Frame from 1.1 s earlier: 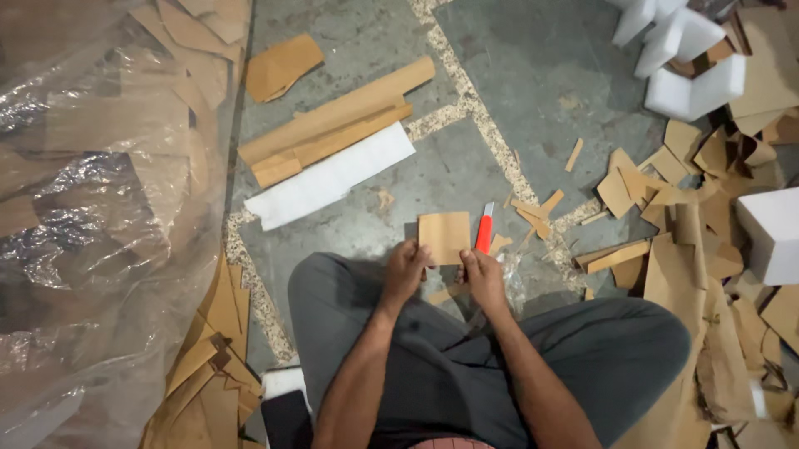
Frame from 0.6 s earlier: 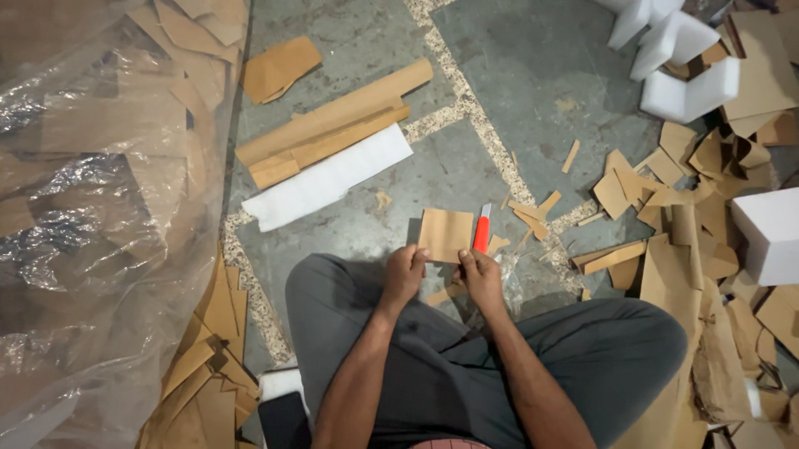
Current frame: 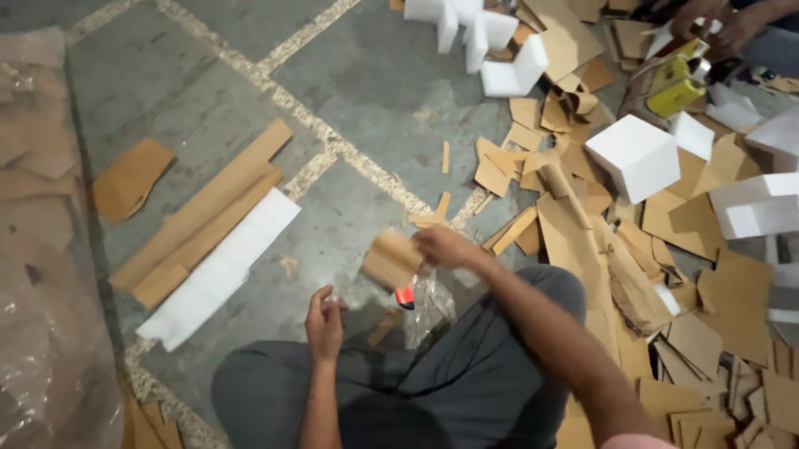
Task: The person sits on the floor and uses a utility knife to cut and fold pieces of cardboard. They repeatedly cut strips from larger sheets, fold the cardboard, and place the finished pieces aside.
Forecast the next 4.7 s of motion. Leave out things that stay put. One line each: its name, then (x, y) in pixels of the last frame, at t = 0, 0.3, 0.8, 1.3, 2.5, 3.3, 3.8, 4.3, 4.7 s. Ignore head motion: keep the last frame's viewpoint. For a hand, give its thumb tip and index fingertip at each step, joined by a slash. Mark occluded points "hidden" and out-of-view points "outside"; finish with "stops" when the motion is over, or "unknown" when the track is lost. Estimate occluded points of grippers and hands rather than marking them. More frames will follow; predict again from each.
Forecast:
long white foam strip: (222, 268) (222, 268) (222, 268) (222, 268) (222, 268) (232, 285) (189, 343) (214, 332) (214, 332)
notched brown cardboard sheet: (218, 231) (218, 231) (218, 231) (218, 231) (218, 231) (218, 231) (218, 231) (218, 231) (190, 224)
left hand: (334, 299)/(332, 289) (335, 305)/(331, 292) (338, 307)/(333, 297) (411, 360)/(407, 360) (368, 321)/(366, 321) (258, 293)/(222, 273) (189, 399)/(205, 397) (174, 384)/(170, 386) (221, 219)/(210, 197)
right hand: (422, 250)/(417, 249) (625, 105)/(612, 109) (457, 251)/(452, 232) (412, 317)/(405, 304) (379, 313)/(378, 296) (365, 314)/(353, 297) (370, 322)/(351, 302) (363, 325)/(349, 302) (362, 324)/(351, 307)

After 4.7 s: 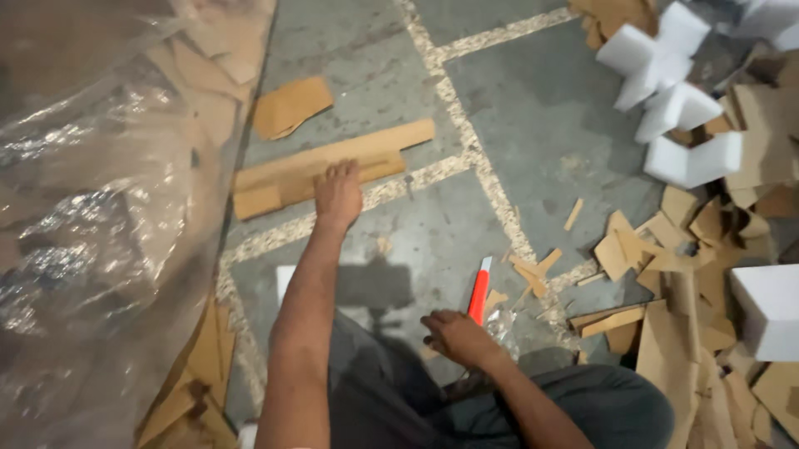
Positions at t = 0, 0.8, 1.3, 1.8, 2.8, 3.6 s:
notched brown cardboard sheet: (332, 180) (343, 186) (340, 184) (356, 163) (426, 285) (421, 285)
left hand: (353, 184)/(354, 160) (348, 196)/(349, 199) (349, 195)/(346, 192) (351, 165)/(349, 165) (413, 312)/(411, 307) (409, 303)/(418, 271)
right hand: (429, 343)/(425, 321) (430, 342)/(426, 318) (429, 340)/(425, 318) (428, 341)/(425, 319) (475, 321)/(489, 295) (480, 320)/(487, 305)

